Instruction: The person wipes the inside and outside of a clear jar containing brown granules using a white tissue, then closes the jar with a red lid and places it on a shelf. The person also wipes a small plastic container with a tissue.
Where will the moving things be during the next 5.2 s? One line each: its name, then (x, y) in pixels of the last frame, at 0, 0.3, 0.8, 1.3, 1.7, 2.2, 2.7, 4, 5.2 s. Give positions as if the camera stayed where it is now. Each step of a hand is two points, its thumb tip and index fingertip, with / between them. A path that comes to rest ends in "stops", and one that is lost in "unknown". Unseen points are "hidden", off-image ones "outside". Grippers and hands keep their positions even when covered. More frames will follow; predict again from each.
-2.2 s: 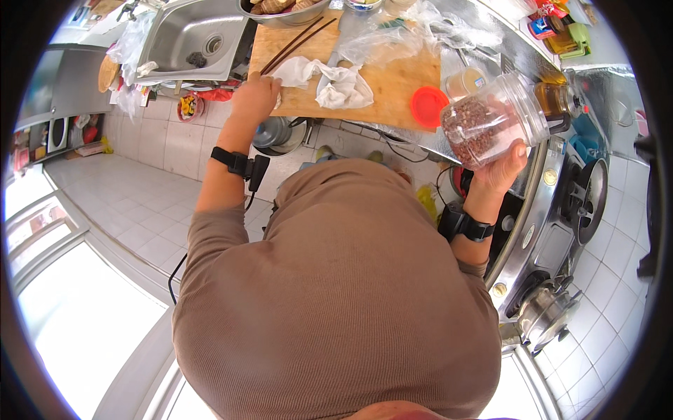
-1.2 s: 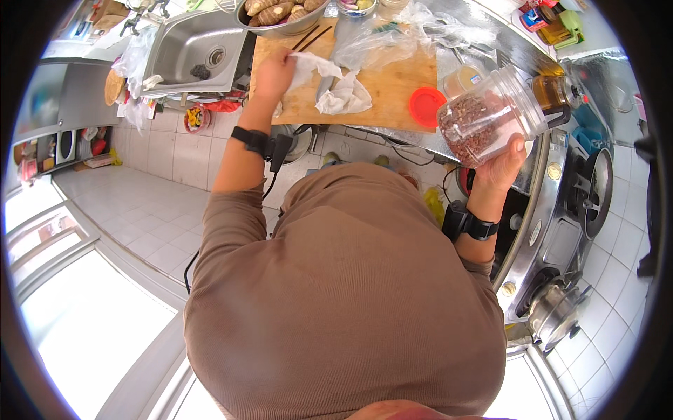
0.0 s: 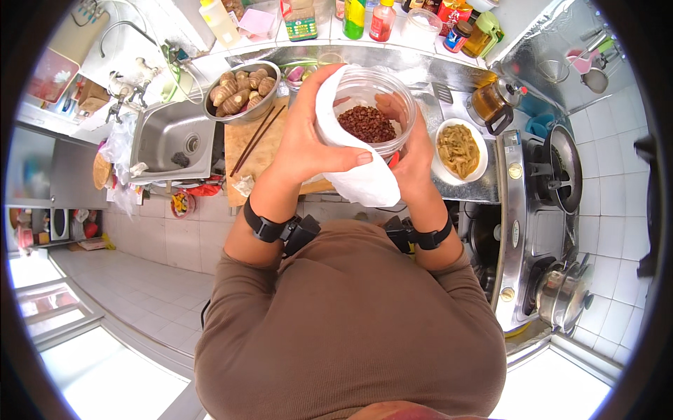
clear jar of brown granules: (370, 113) (353, 112) (342, 116) (374, 104) (342, 142) (348, 121) (348, 121) (340, 143) (361, 115)
large white tissue: (352, 163) (333, 160) (331, 150) (350, 123) (333, 171) (339, 155) (350, 156) (347, 191) (346, 131)
left hand: (366, 155)/(337, 62) (326, 143)/(303, 63) (315, 135)/(317, 105) (327, 94)/(299, 45) (316, 149)/(316, 97) (315, 139)/(282, 81) (328, 142)/(272, 77) (338, 194)/(333, 173) (324, 108)/(287, 57)
right hand: (351, 162)/(397, 93) (406, 154)/(370, 101) (391, 127)/(352, 112) (354, 163)/(426, 99) (402, 128)/(338, 126) (387, 145)/(377, 108) (424, 157)/(371, 108) (403, 129)/(353, 119) (356, 163)/(412, 109)

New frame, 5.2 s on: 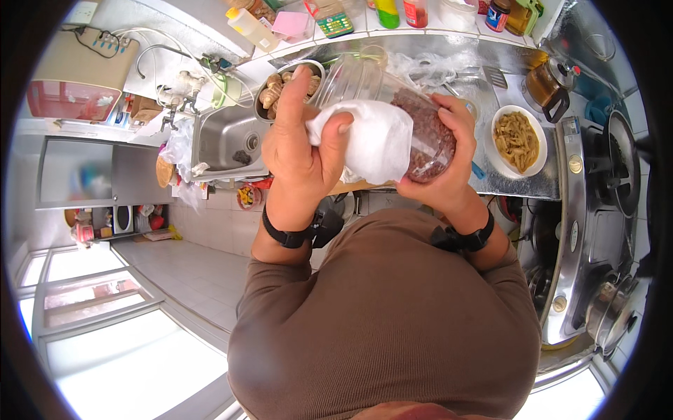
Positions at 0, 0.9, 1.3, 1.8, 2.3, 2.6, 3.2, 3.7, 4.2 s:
clear jar of brown granules: (393, 115) (405, 91) (382, 69) (402, 48) (390, 64) (369, 74) (382, 64) (404, 40) (404, 52)
large white tissue: (370, 139) (352, 101) (401, 100) (395, 92) (359, 98) (315, 101) (325, 79) (418, 114) (415, 128)
left hand: (343, 117)/(293, 73) (318, 134)/(312, 93) (407, 151)/(418, 113) (415, 152)/(421, 110) (397, 122)/(317, 59) (380, 118)/(348, 37) (368, 85)/(354, 51) (448, 151)/(430, 78) (439, 160)/(432, 96)
right hand: (395, 165)/(444, 105) (456, 104)/(403, 91) (447, 114)/(411, 96) (461, 111)/(416, 83) (408, 126)/(448, 66) (402, 134)/(433, 64) (440, 86)/(394, 63) (439, 89)/(422, 65) (464, 92)/(417, 74)

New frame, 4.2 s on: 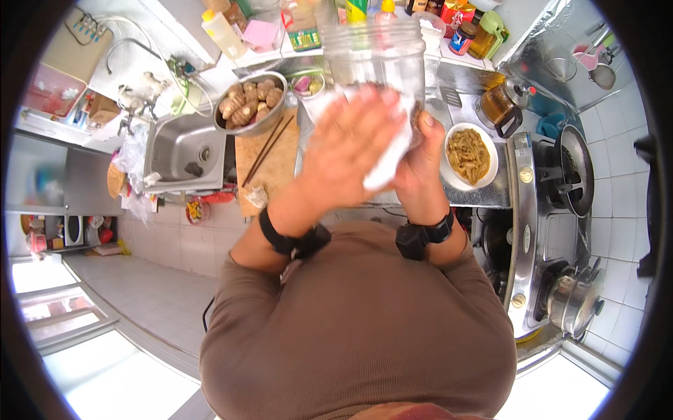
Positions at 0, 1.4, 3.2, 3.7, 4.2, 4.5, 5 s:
clear jar of brown granules: (379, 71) (353, 118) (296, 97) (318, 135) (275, 103) (290, 100) (342, 131)
large white tissue: (387, 142) (302, 123) (349, 138) (340, 133) (332, 129) (353, 140) (384, 109)
left hand: (406, 172)/(406, 113) (322, 144)/(331, 85) (294, 104)/(246, 74) (308, 141)/(262, 80) (254, 117)/(240, 95) (254, 103)/(246, 76) (360, 163)/(289, 96)
right hand: (431, 111)/(387, 93) (412, 132)/(359, 102) (294, 214)/(291, 152) (360, 116)/(323, 86) (280, 217)/(292, 153) (301, 200)/(308, 164) (389, 125)/(369, 115)

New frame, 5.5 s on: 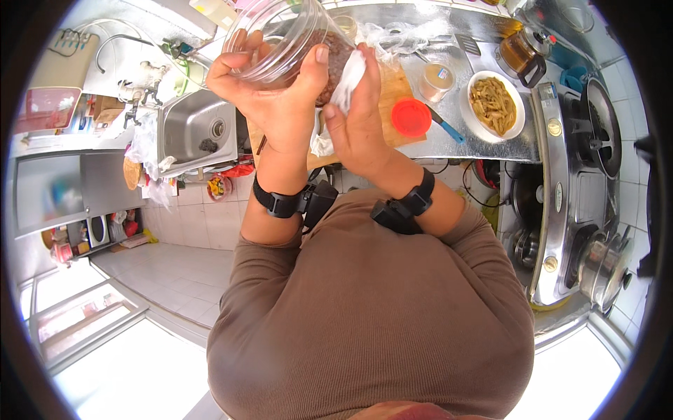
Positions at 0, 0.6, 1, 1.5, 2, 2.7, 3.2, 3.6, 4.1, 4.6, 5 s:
clear jar of brown granules: (292, 47) (295, 65) (335, 51) (348, 15) (365, 7) (377, 40) (375, 16) (379, 47) (370, 21) (381, 42) (408, 20)
large white tissue: (348, 82) (370, 83) (376, 83) (379, 53) (325, 70) (362, 118) (320, 67) (346, 98) (320, 56) (325, 52) (328, 53)
left hand: (316, 51)/(243, 54) (303, 72)/(238, 15) (293, 43)/(249, 4) (363, 71)/(357, 55) (367, 82)/(348, 52) (314, 41)/(357, 33) (362, 80)/(301, 36) (312, 39)/(357, 34) (325, 50)/(322, 35) (311, 30)/(364, 44) (306, 27)/(323, 30)
right hand: (329, 106)/(353, 57) (352, 86)/(358, 21) (355, 52)/(349, 13) (382, 8)/outside (378, 13)/outside (410, 56)/outside (378, 39)/outside (395, 88)/outside (371, 58)/outside (401, 77)/(392, 2) (462, 29)/(387, 0)

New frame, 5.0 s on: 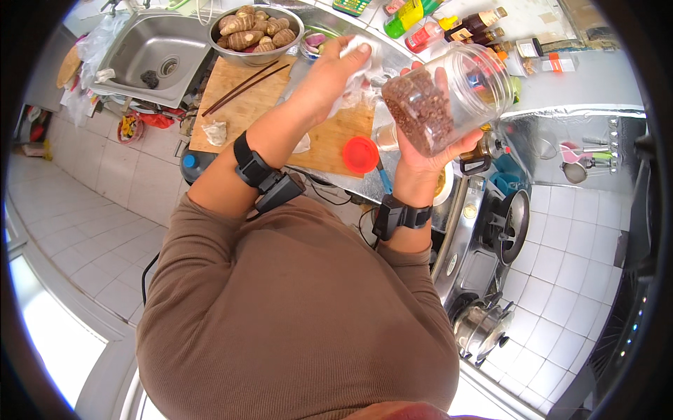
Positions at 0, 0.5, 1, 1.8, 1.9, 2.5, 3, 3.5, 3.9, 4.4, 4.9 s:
clear jar of brown granules: (446, 98) (461, 79) (456, 63) (460, 72) (458, 72) (474, 77) (466, 86) (439, 91) (439, 96) (405, 103) (394, 74)
large white tissue: (360, 71) (406, 50) (455, 110) (373, 66) (380, 60) (375, 134) (357, 125) (349, 116) (342, 108) (375, 48) (342, 62)
left hand: (370, 42)/(366, 49) (401, 61)/(414, 36) (420, 119)/(442, 104) (369, 64)/(371, 39) (378, 58)/(378, 31) (405, 72)/(410, 72) (369, 86)/(391, 80) (372, 76)/(398, 80) (364, 88)/(365, 81) (380, 70)/(385, 51) (385, 132)/(370, 55)
right hand: (486, 137)/(436, 68) (500, 105)/(457, 53) (500, 101)/(452, 53) (519, 102)/(473, 49) (513, 100)/(475, 50) (482, 119)/(473, 51) (479, 122)/(470, 61) (430, 119)/(464, 75) (418, 124)/(472, 86) (382, 136)/(427, 77) (401, 126)/(464, 87)

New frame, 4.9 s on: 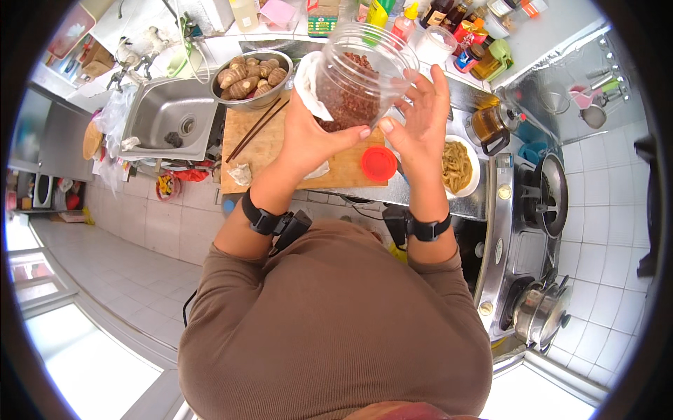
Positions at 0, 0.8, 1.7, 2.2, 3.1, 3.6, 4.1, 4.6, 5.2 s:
clear jar of brown granules: (360, 80) (393, 121) (391, 89) (427, 93) (437, 154) (457, 175) (423, 158) (397, 146) (395, 161)
large white tissue: (309, 86) (347, 80) (319, 101) (377, 172) (265, 146) (265, 146) (265, 146) (265, 146) hidden
red jar lid: (379, 164) (379, 164) (379, 164) (379, 164) (379, 164) (387, 165) (406, 157) (389, 138) (397, 150)
left hand: (368, 134)/(336, 71) (356, 88)/(381, 105) (383, 148)/(344, 76) (367, 164)/(380, 150) (336, 170)/(340, 135) (380, 184)/(387, 142) (384, 181)/(422, 120) (396, 152)/(387, 95) (374, 180)/(407, 121)
right hand: (378, 123)/(431, 66) (438, 134)/(429, 60) (408, 116)/(408, 69) (438, 104)/(442, 86) (439, 169)/(461, 138) (429, 196)/(475, 165) (414, 179)/(455, 148) (391, 168)/(424, 126) (376, 188)/(410, 124)

